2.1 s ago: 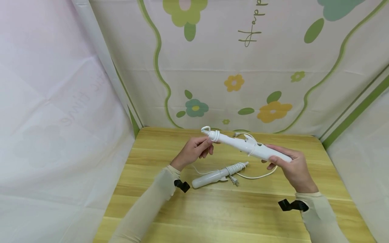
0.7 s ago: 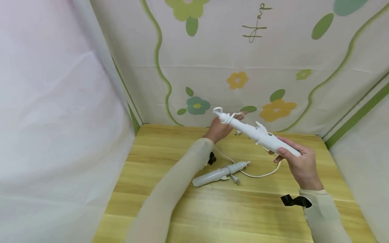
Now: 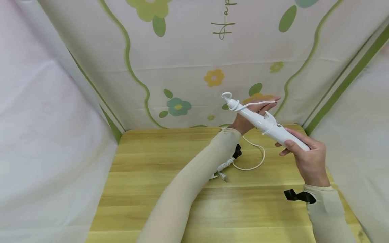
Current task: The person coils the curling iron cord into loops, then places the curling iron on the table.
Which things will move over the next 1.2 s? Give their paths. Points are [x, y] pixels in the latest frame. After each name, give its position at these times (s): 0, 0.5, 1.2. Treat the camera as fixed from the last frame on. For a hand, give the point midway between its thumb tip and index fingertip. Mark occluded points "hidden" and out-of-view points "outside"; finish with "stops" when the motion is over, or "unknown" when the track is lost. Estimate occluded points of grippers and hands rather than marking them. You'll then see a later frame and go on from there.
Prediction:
white curling iron: [266, 126] [274, 123] [280, 121]
white power cord: [254, 103] [268, 99] [265, 105]
left hand: [281, 102] [297, 102] [282, 123]
right hand: [288, 136] [296, 135] [300, 135]

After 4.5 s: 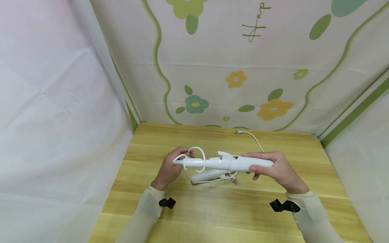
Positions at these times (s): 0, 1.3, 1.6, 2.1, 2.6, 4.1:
white curling iron: [226, 163] [235, 155] [232, 157] [237, 154] [245, 139] [235, 162]
white power cord: [191, 161] [191, 151] [191, 156] [203, 154] [211, 144] [211, 155]
left hand: [190, 155] [191, 146] [208, 163] [205, 161] [203, 159] [209, 141]
right hand: [248, 163] [256, 157] [252, 158] [257, 155] [263, 146] [257, 162]

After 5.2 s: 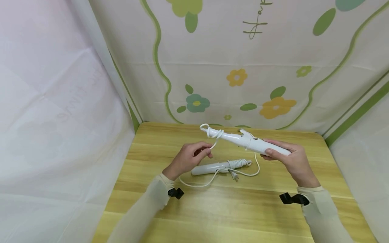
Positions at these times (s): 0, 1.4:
white curling iron: [246, 142] [263, 135]
white power cord: [215, 142] [236, 132]
left hand: [212, 151] [231, 139]
right hand: [267, 147] [283, 143]

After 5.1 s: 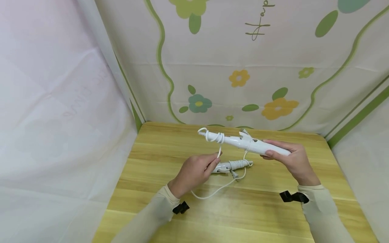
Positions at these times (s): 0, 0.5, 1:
white curling iron: [246, 144] [245, 145] [251, 138]
white power cord: [219, 144] [219, 145] [227, 138]
left hand: [220, 163] [216, 166] [225, 170]

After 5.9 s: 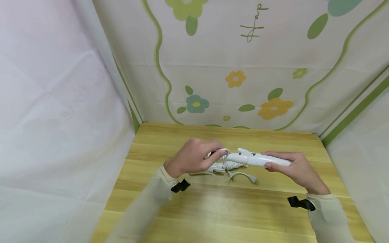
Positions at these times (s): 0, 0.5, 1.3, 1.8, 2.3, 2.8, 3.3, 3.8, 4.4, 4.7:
white curling iron: [248, 159] [237, 167] [246, 164] [247, 143] [239, 151] [233, 163] [235, 174] [239, 161] [246, 143] [246, 142]
white power cord: [224, 155] [216, 164] [221, 164] [224, 138] [217, 146] [212, 161] [214, 175] [217, 160] [224, 135] [225, 134]
left hand: [224, 156] [218, 140] [219, 153] [224, 163] [215, 165] [213, 162] [218, 165] [225, 154] [224, 153] [230, 164]
right hand: [267, 161] [258, 167] [268, 165] [266, 150] [257, 155] [252, 165] [257, 171] [259, 162] [266, 150] [266, 149]

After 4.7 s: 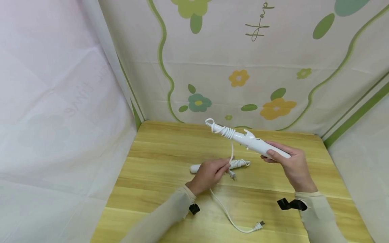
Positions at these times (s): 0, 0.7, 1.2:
white curling iron: [249, 142] [252, 134] [257, 133]
white power cord: [228, 134] [231, 126] [237, 124]
left hand: [233, 163] [220, 151] [223, 137]
right hand: [269, 149] [271, 142] [275, 141]

